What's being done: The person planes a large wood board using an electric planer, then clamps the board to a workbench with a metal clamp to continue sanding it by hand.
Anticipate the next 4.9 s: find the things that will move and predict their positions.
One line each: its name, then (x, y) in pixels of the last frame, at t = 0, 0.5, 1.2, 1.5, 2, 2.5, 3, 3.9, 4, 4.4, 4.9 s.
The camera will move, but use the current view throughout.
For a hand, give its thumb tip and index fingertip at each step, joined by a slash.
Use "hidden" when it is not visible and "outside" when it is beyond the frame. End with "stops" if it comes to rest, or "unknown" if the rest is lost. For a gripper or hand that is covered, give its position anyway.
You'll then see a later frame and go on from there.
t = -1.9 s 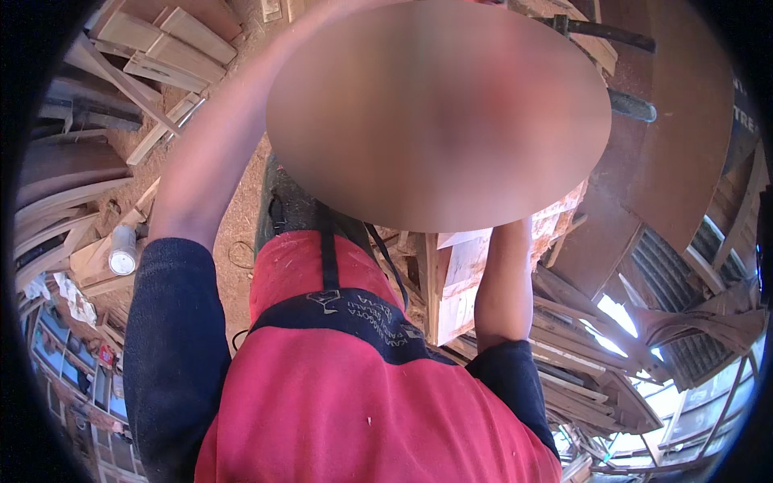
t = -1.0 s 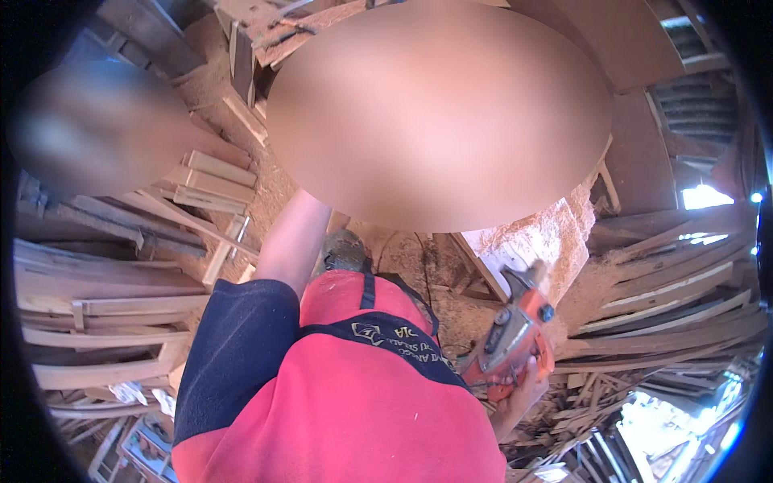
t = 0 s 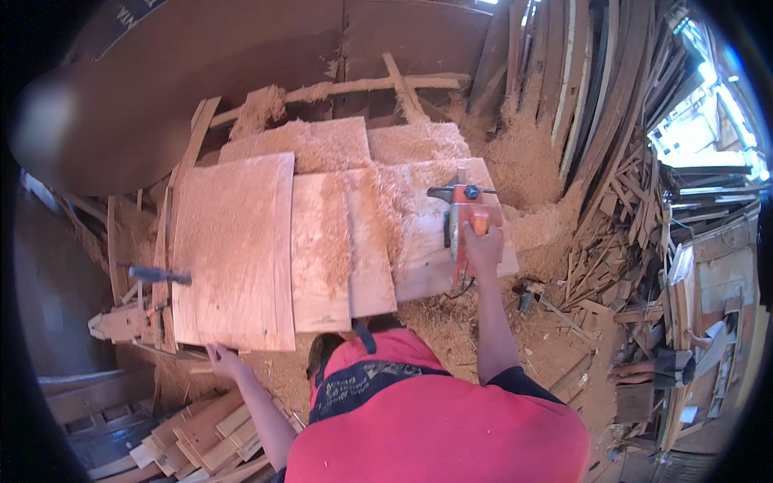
orange electric planer: (471, 229) (456, 220) stops
metal clamp with blue handle: (157, 275) (157, 275) (157, 275) (148, 274) (160, 273) (162, 262) (153, 262) (146, 280) (141, 287) (129, 335) (204, 316)
left hand: (216, 343)/(208, 343) (229, 343)/(225, 344) (213, 338)/(216, 339) (203, 330)/(211, 333) (156, 280)/(151, 273) (166, 258)/(166, 257) (156, 258)/(159, 255) (149, 276)/(146, 271) (138, 283)/(134, 278) (119, 328)/(118, 328) (181, 295)/(186, 305)
right hand: (465, 224)/(476, 227) (449, 222)/(461, 209) (288, 183)/(289, 175) (135, 282)/(142, 265) (142, 280)/(151, 275) (144, 267)/(154, 264) (133, 272)/(142, 263) (127, 281)/(139, 270) (122, 290)/(132, 285) (125, 353)/(119, 322) (193, 348)/(197, 330)

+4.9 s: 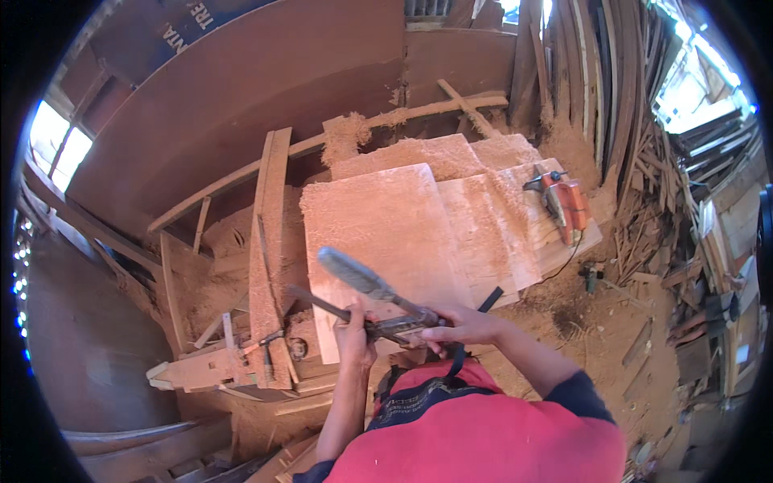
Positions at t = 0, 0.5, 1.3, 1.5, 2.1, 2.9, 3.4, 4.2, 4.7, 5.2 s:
metal clamp with blue handle: (389, 316) (574, 324) hidden hidden hidden hidden hidden (518, 351) (553, 380) (593, 374)
wood panel with grooved edges: (380, 254) (384, 262) (380, 321) (367, 318) (384, 221) outside outside outside outside outside
left hand: (355, 301)/(361, 311) (482, 326)/(477, 331) (349, 396)/(332, 384) (284, 384)/(279, 361) (381, 177)/(316, 146) unknown
right hand: (423, 336)/(407, 324) (591, 343)/(585, 334) (559, 376)/(560, 376) (553, 371)/(555, 370) (548, 364)/(548, 363) (549, 330)/(548, 326) (520, 321)/(518, 316) (536, 371)/(537, 366) (582, 391)/(585, 389) (593, 388)/(595, 385)

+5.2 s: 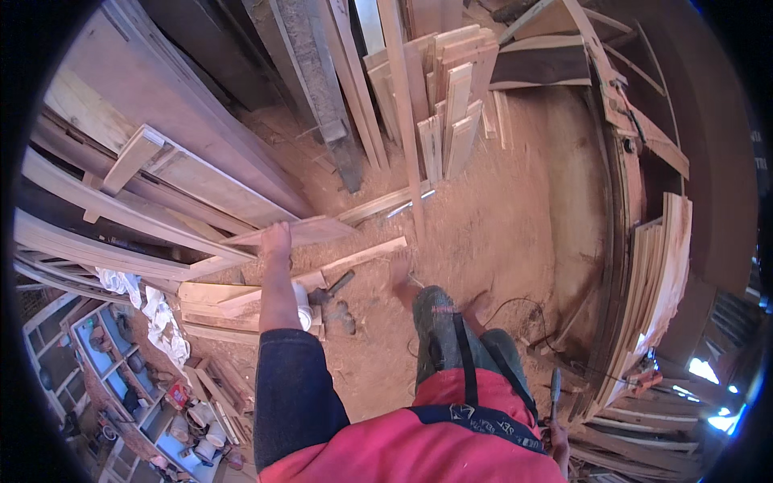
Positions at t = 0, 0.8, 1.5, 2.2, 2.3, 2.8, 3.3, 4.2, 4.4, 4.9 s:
metal clamp with blue handle: (552, 417) (495, 386) (566, 418) (543, 400) (543, 397) (555, 407) (617, 411) (623, 401) stops
wood panel with grooved edges: (294, 232) (329, 247) hidden hidden hidden hidden hidden hidden hidden hidden
wide wood board with sawdust patch: (668, 266) (668, 266) (668, 266) (666, 270) (661, 267) (661, 296) (652, 286) stops
left hand: (283, 229)/(282, 222) (412, 249)/(403, 239) (644, 194)/(631, 181) (660, 173)/(647, 170) (656, 166)/(643, 159) (661, 198)/(649, 190) (655, 185)/(640, 180) (654, 185)/(640, 173) (654, 191)/(637, 178) (664, 217)/(643, 206)
right hand: (548, 420)/(542, 422) (488, 392)/(482, 394) (569, 421)/(565, 420) (541, 405)/(538, 405) (540, 403)/(537, 403) (553, 412)/(551, 412) (614, 411)/(612, 417) (621, 399)/(619, 400) (643, 360)/(639, 359) (645, 340)/(631, 343)

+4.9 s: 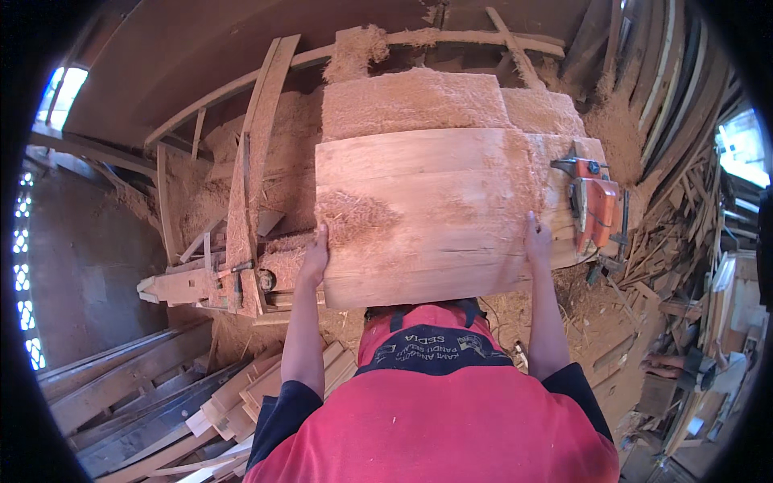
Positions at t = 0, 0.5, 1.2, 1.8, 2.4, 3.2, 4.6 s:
wide wood board with sawdust patch: (425, 217) (406, 216) (415, 212) (398, 215) (402, 217) (426, 221) (406, 219)
left hand: (323, 225)/(325, 237) (306, 224)/(322, 227) (287, 225)/(301, 227) (273, 225)/(286, 227) (288, 226)/(302, 227) (325, 217)/(323, 233) (303, 225)/(320, 225)
right hand: (527, 213)/(527, 230) (509, 223)/(513, 228) (493, 231)/(505, 230) (477, 233)/(492, 228) (492, 233)/(503, 232) (525, 227)/(533, 238) (513, 233)/(511, 236)

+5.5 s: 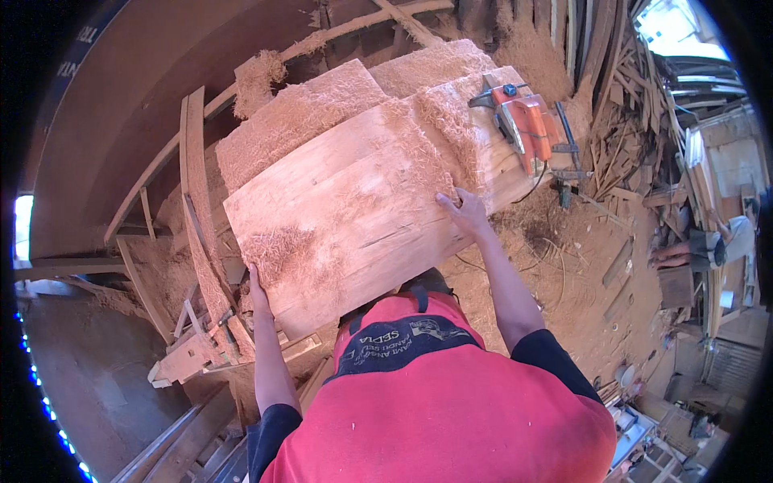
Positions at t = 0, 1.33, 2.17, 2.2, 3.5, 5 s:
metal clamp with blue handle: (565, 147) (565, 147) (550, 150) (551, 151) (539, 264) (614, 245)
wide wood board with sawdust patch: (344, 217) (353, 238) (348, 223) (350, 223) (356, 231) (356, 231)
left hand: (250, 265)/(265, 256) (285, 324)/(284, 319) (334, 344)/(321, 341) (340, 340)/(327, 336) (584, 298)/(558, 269) (616, 276)/(600, 262)
right hand: (439, 197)/(451, 198) (458, 220)/(465, 224) (558, 139)/(564, 146) (561, 140)/(566, 146) (530, 244)/(516, 247) (622, 176)/(606, 173)

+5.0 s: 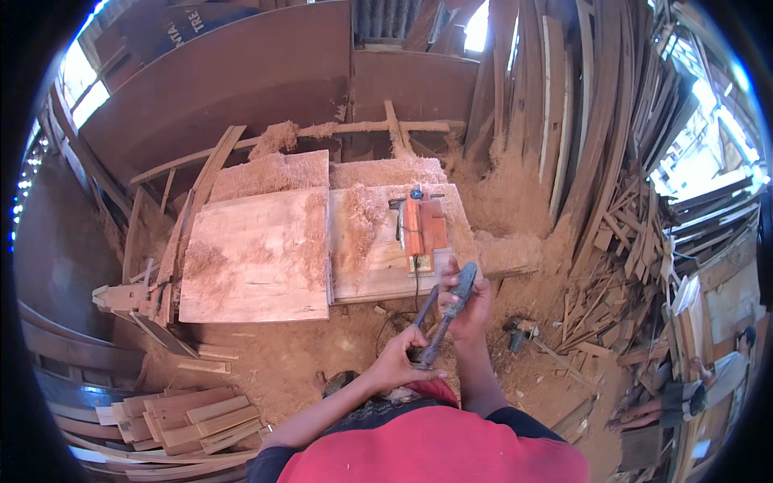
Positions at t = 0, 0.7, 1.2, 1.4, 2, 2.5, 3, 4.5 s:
metal clamp with blue handle: (435, 332) (436, 330) (438, 324) (434, 324) (412, 322) (240, 295) (147, 309) (119, 268)
left hand: (443, 376)/(422, 352) (438, 369)/(424, 350) (438, 366)/(424, 347) (437, 365)/(421, 346) (422, 368)/(406, 345) (246, 303)/(257, 302) (169, 310)/(161, 302) (116, 286)/(119, 295)
right hand: (482, 269)/(459, 262) (474, 268)/(455, 268) (480, 272)/(463, 266) (477, 270)/(464, 265) (457, 270)/(444, 262) (315, 308)/(312, 290) (182, 317)/(188, 305) (205, 290)/(200, 282)

